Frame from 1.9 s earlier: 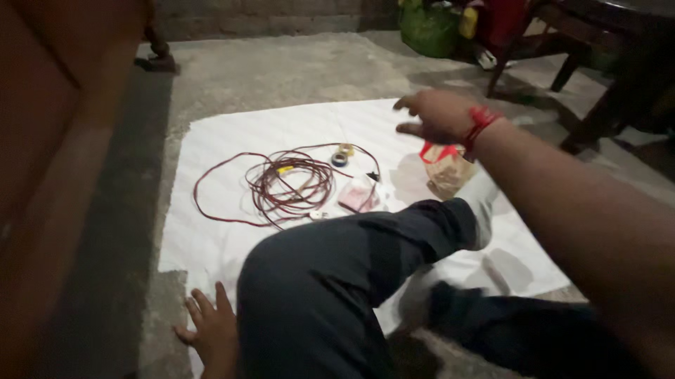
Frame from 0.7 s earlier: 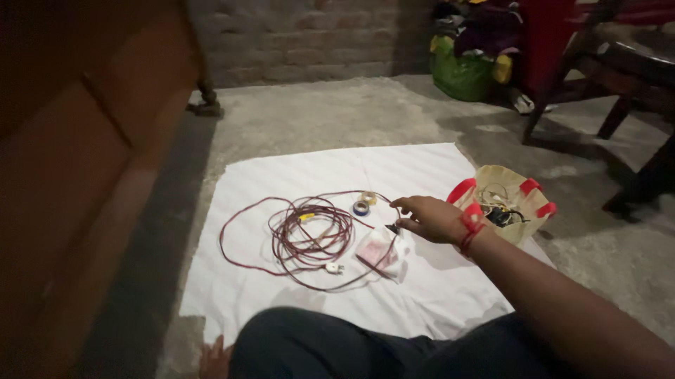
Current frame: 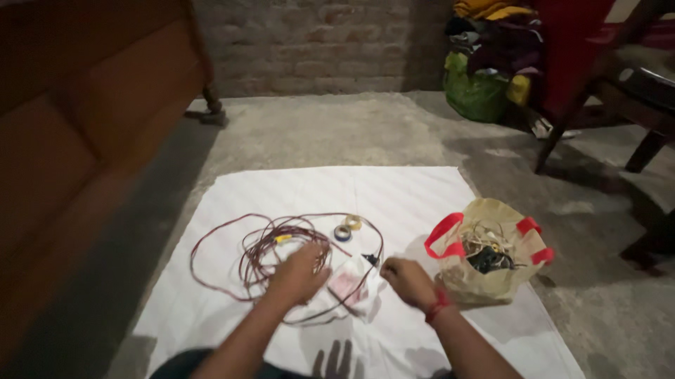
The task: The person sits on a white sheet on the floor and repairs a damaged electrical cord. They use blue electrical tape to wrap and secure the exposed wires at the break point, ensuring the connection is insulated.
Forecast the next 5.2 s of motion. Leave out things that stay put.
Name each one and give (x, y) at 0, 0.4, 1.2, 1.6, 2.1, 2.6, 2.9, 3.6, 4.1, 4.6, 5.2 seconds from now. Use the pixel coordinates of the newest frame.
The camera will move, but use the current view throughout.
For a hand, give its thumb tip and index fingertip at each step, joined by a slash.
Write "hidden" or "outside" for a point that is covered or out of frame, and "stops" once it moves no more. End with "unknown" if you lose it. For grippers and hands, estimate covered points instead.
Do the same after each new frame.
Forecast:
blue electrical tape roll: (343, 233) (343, 233) (343, 233) (343, 233) (343, 233) (325, 194) (342, 213) (343, 241) (355, 260) (334, 259) (354, 262)
coiled dark red electrical cord: (280, 256) (280, 256) (259, 251) (268, 237) (264, 249) (267, 251) (267, 245) stops
left hand: (329, 268)/(325, 246) (326, 295)/(324, 281) (329, 314)/(331, 296) (343, 272)/(348, 269) (349, 310)/(351, 306) (351, 298)/(355, 287) (334, 230)/(313, 208) (331, 241)/(341, 230) (341, 251)/(353, 241) (319, 248)/(338, 244) (339, 257)/(348, 260)
right hand: (382, 272)/(384, 270) (393, 270)/(384, 258) (368, 232)/(370, 227) (364, 218)/(366, 212) (352, 211)/(353, 216) (327, 199)/(326, 198) (358, 208)/(344, 217) (354, 243)/(345, 216) (362, 253)/(349, 243) (376, 253)/(377, 254) (360, 270)/(361, 262)

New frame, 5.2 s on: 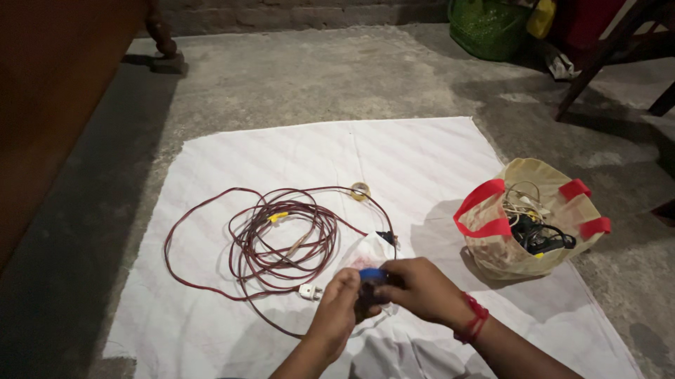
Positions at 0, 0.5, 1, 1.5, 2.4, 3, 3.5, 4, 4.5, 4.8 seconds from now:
blue electrical tape roll: (371, 282) (366, 278) (377, 281) (369, 294) (373, 278) (370, 274) (367, 278) (355, 281) (372, 296) (365, 305)
left hand: (355, 275)/(366, 277) (384, 303)/(362, 250) (357, 279)/(365, 264) (387, 304)/(379, 266) (365, 287)/(361, 265) (360, 283)/(363, 257) (374, 290)/(359, 269) (349, 271)/(353, 261) (359, 312)/(380, 274) (342, 304)/(367, 291)
right hand: (378, 294)/(380, 282) (382, 263)/(371, 288) (392, 258)/(379, 277) (379, 268)/(373, 295) (401, 291)/(401, 291) (384, 294)/(368, 255) (388, 275)/(360, 271) (367, 303)/(365, 275) (365, 324)/(377, 285) (377, 323)/(372, 313)

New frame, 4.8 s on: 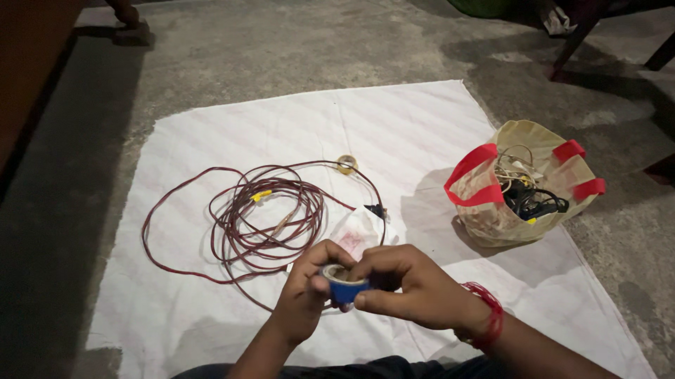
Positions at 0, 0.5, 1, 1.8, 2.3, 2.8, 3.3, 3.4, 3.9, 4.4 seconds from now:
blue electrical tape roll: (345, 284) (344, 263) (350, 264) (347, 269) (349, 272) (344, 267) (347, 268) (348, 271) (345, 265) (345, 264)
left hand: (318, 285)/(349, 268) (344, 246)/(335, 268) (346, 242)/(334, 264) (340, 244)/(343, 269) (341, 246)/(336, 269) (336, 243)/(340, 268) (338, 245)/(334, 268) (337, 244)/(334, 267) (333, 243)/(334, 265) (330, 240)/(336, 262)
right hand: (358, 303)/(352, 292) (356, 269)/(348, 288) (353, 261)/(355, 283) (358, 268)/(348, 289) (354, 268)/(353, 291) (355, 266)/(345, 285) (351, 270)/(350, 292) (352, 276)/(347, 290) (355, 269)/(350, 285) (355, 277)/(345, 282)

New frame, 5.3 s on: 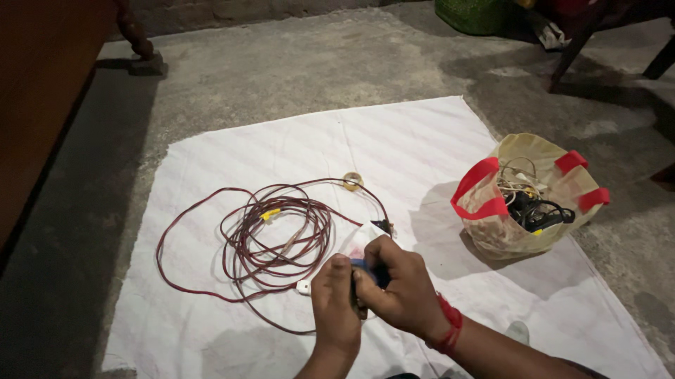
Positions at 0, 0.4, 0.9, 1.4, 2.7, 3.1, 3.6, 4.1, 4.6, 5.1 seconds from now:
blue electrical tape roll: (364, 272) (365, 208) (365, 209) (360, 213) (348, 234) (356, 238) (354, 240) (346, 238) (345, 238) (339, 246)
left hand: (334, 259)/(356, 284) (333, 198)/(352, 227) (327, 190)/(341, 222) (327, 201)/(344, 231) (308, 202)/(332, 232) (334, 207)/(335, 240) (333, 198)/(344, 236) (314, 206)/(327, 239) (318, 209)/(328, 240) (309, 221)/(324, 244)
right hand: (359, 276)/(372, 268) (363, 214)/(377, 211) (353, 214)/(369, 207) (358, 219)/(373, 215) (375, 235)/(367, 218) (380, 240)/(383, 228) (381, 245)/(388, 229) (361, 265)/(364, 230) (362, 268)/(369, 238) (362, 275)/(370, 238)

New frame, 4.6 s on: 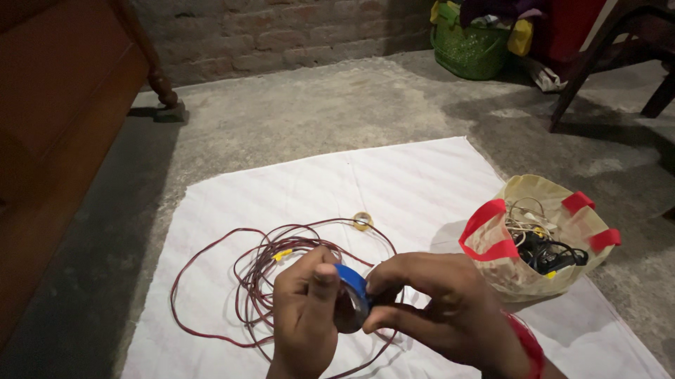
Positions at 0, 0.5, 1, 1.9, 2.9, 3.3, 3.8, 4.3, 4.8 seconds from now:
blue electrical tape roll: (351, 295) (345, 303) (337, 300) (354, 300) (350, 295) (347, 301) (347, 302) (347, 303) (349, 289)
left hand: (324, 266)/(335, 294) (315, 279)/(331, 298) (304, 272)/(327, 293) (337, 252)/(340, 293) (340, 291)/(334, 291) (343, 302)/(334, 294) (343, 309)/(335, 294) (345, 311)/(332, 296) (335, 276)/(339, 286)
right hand: (368, 327)/(375, 295) (368, 336)/(376, 295) (362, 323)/(374, 295) (376, 304)/(385, 291) (382, 303)/(359, 318) (381, 309)/(357, 321) (383, 314)/(360, 321) (384, 313)/(366, 323) (373, 290)/(360, 300)

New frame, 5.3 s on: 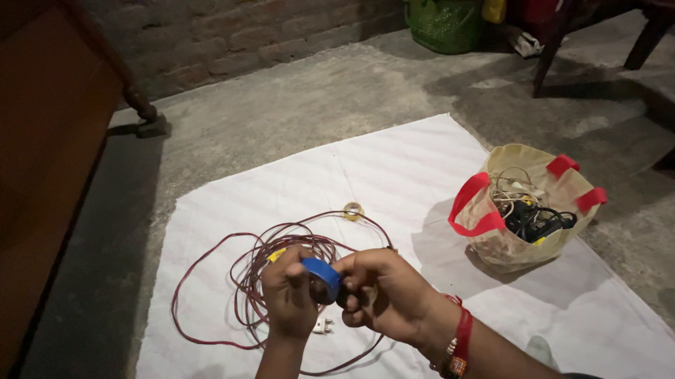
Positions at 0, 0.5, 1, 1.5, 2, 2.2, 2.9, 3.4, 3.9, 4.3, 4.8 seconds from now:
blue electrical tape roll: (321, 279) (327, 281) (326, 282) (315, 277) (315, 272) (319, 273) (331, 275) (313, 271) (325, 274) (332, 278) (336, 276)
left hand: (294, 271)/(312, 275) (304, 270)/(315, 278) (304, 271)/(313, 279) (283, 262)/(304, 271) (282, 246)/(307, 270) (290, 245)/(309, 273) (306, 244)/(320, 279) (286, 239)/(302, 275) (301, 243)/(316, 278) (309, 246)/(328, 279) (308, 245)/(328, 277)
right hand: (353, 275)/(336, 281) (352, 276)/(344, 282) (351, 279)/(338, 286) (344, 277)/(324, 273) (339, 276)/(333, 263) (340, 275)/(341, 266) (347, 281)/(357, 264) (371, 244)/(356, 222) (347, 273)/(350, 267) (347, 277)/(355, 271) (352, 279)/(365, 271)

